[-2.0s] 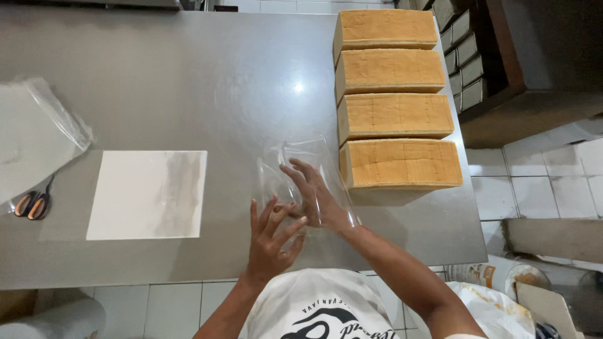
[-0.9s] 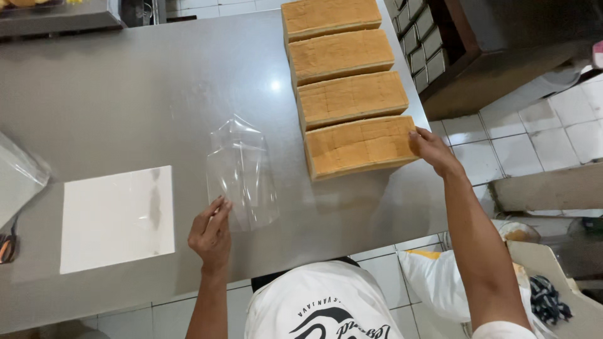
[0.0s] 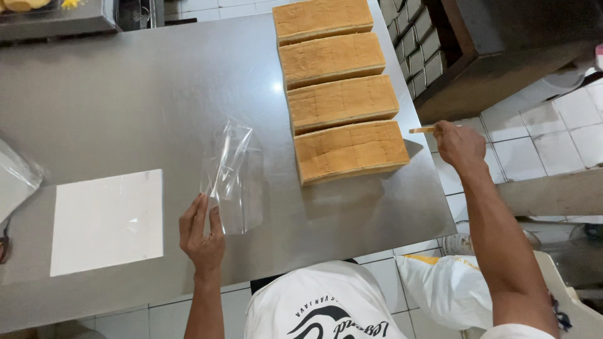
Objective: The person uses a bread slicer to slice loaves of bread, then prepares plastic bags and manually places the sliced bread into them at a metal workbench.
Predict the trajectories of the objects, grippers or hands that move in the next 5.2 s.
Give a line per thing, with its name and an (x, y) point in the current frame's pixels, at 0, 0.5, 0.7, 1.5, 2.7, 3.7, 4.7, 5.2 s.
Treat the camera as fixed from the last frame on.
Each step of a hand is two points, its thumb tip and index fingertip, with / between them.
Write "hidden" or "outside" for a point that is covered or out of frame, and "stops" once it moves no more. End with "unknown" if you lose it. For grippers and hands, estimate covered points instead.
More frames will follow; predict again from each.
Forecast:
clear plastic bag: (233, 179) (237, 170) (237, 170) (237, 170) (237, 170) (248, 157) (258, 171) (260, 187)
end slice of bread: (424, 130) (409, 142) (405, 142) (405, 141) hidden hidden hidden hidden
stack of bread slices: (395, 143) (395, 143) (395, 143) (395, 143) (399, 142) (276, 221) (259, 165) (251, 176)
left hand: (214, 212)/(208, 202) (221, 211)/(215, 199) (225, 210)/(218, 198) (226, 212)/(221, 199) (233, 210)/(227, 196) (228, 195)/(240, 176) (262, 233)/(275, 219) (200, 211)/(155, 188)
right hand: (437, 141)/(436, 133) (419, 148)/(420, 125) (408, 146)/(403, 130) (407, 147)/(405, 136) (377, 155)/(400, 136) (291, 224)/(284, 218) (266, 186)/(272, 185) (260, 191)/(271, 176)

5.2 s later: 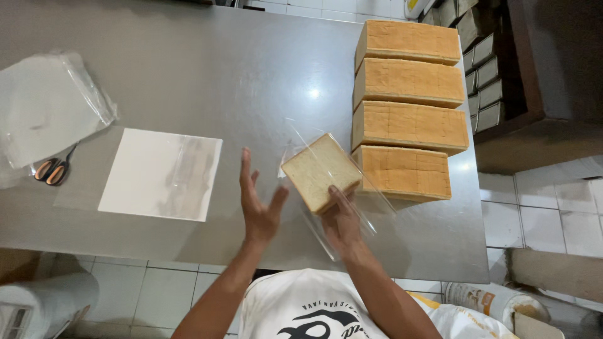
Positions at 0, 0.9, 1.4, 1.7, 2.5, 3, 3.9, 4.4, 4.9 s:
clear plastic bag: (328, 186) (319, 199) (302, 197) (301, 196) (299, 199) (305, 195) (303, 194) (306, 193) (314, 193)
stack of bread slices: (321, 173) (304, 188) (293, 189) (292, 189) (294, 190) (298, 186) (296, 185) (300, 183) (310, 184)
left hand: (288, 193)/(245, 159) (284, 163)/(300, 156) (278, 164)/(294, 160) (274, 156)/(290, 158) (260, 155)/(271, 154) (288, 169)/(298, 165) (292, 168)/(298, 157) (289, 156)/(293, 168) (309, 159)/(316, 158)
right hand: (331, 190)/(339, 178) (311, 197)/(314, 195) (300, 210)/(318, 204) (307, 221)/(311, 211) (304, 231)/(302, 223) (301, 231)/(300, 227) (303, 227)/(294, 221) (302, 223)/(301, 217) (310, 224)/(315, 211)

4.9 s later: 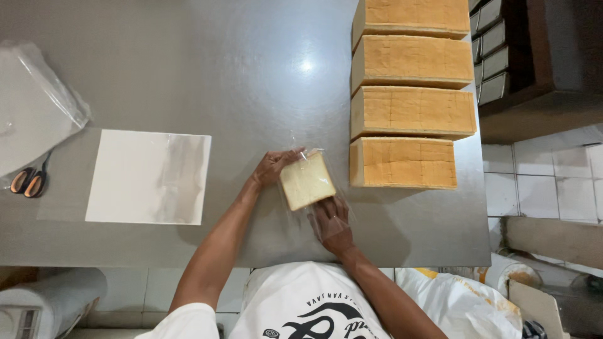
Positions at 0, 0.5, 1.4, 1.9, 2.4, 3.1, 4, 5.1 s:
clear plastic bag: (312, 188) (296, 168) (298, 161) stops
stack of bread slices: (307, 180) (293, 153) stops
stack of bread slices: (442, 164) (442, 164) (446, 164) (447, 163) (449, 165) (340, 250) (315, 200) (317, 187)
left hand: (305, 154)/(312, 152) (268, 127)/(251, 114) (297, 212)/(275, 182) (296, 212)/(278, 183) (292, 211)/(283, 185) (301, 206)/(291, 186) (296, 204)/(297, 207) (309, 212)/(317, 197)
right hand: (310, 220)/(315, 207) (311, 226)/(304, 213) (439, 171)/(449, 160) (431, 170)/(455, 151) (434, 171)/(454, 164) (352, 254)/(348, 237) (320, 214)/(322, 200) (321, 206)/(316, 188)

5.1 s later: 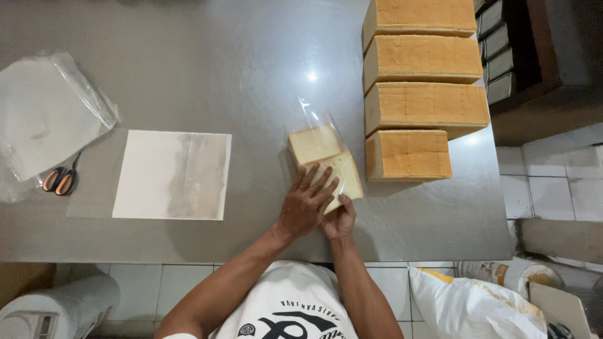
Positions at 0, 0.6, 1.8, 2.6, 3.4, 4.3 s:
clear plastic bag: (318, 151) (323, 152) (338, 147) (349, 191) (356, 190) (339, 191)
stack of bread slices: (314, 145) (314, 145) (310, 142) (312, 169) (320, 196) (326, 203)
stack of bread slices: (338, 179) (329, 161) (342, 139) (346, 189) (348, 179) (326, 174)
left hand: (335, 200)/(342, 185) (337, 199)/(346, 182) (374, 204)/(383, 189) (264, 157)/(337, 137) (276, 183)/(318, 153) (293, 199)/(301, 165)
right hand: (344, 196)/(338, 180) (339, 184)/(334, 175) (355, 159)/(348, 155) (369, 215)/(363, 189) (373, 187)/(349, 182) (352, 184)/(333, 172)

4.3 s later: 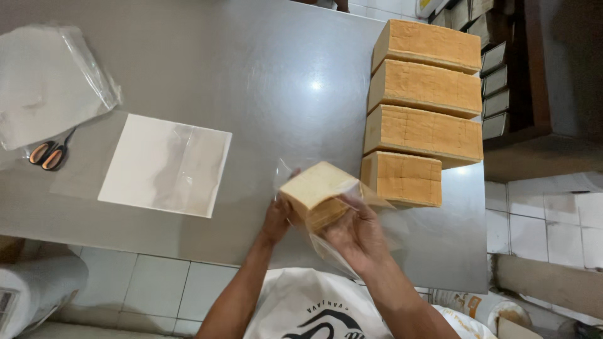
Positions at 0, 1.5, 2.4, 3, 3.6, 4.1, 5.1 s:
clear plastic bag: (330, 207) (320, 193) (316, 212) (342, 220) (343, 223) (340, 227) (326, 216)
stack of bread slices: (316, 217) (319, 211) (311, 231) (307, 211) (307, 213) (307, 214) (318, 243)
stack of bread slices: (319, 189) (321, 187) (315, 211) (345, 210) (346, 212) (343, 212) (329, 209)
left hand: (284, 209)/(296, 176) (297, 186)/(293, 183) (292, 208)/(316, 220) (307, 190)/(335, 202) (310, 196)/(337, 204) (307, 189)/(338, 200) (297, 203)/(329, 218)
right hand: (344, 203)/(327, 188) (342, 197)/(345, 185) (338, 181)/(333, 195) (348, 175)/(346, 163) (341, 179)/(341, 171) (341, 172)/(339, 168) (332, 164)/(331, 163)

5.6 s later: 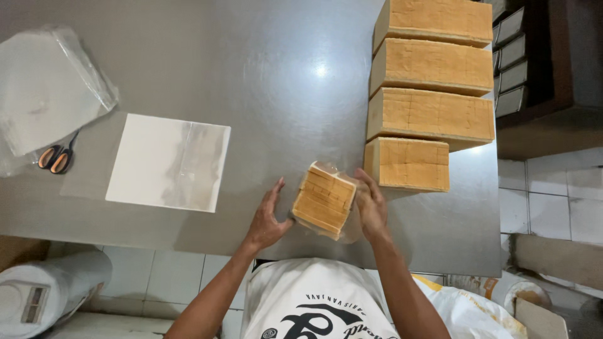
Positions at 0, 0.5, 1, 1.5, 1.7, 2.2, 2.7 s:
clear plastic bag: (327, 201) (329, 191) (322, 175) (320, 164) (319, 164) (306, 167) (307, 172)
stack of bread slices: (319, 213) (323, 201) (317, 188) (310, 174) (309, 174) (305, 179) (308, 185)
stack of bread slices: (329, 188) (330, 175) (321, 165) (325, 150) (324, 149) (308, 155) (302, 163)
left hand: (295, 224)/(283, 182) (321, 222)/(301, 166) (311, 211)/(292, 162) (294, 200)/(301, 206) (295, 207)/(299, 209) (292, 236)/(287, 252) (266, 181)/(303, 205)
right hand: (358, 194)/(359, 176) (321, 229)/(331, 185) (318, 217)/(349, 159) (327, 186)/(357, 153) (322, 185)/(359, 151) (306, 209)/(347, 146) (316, 208)/(310, 164)

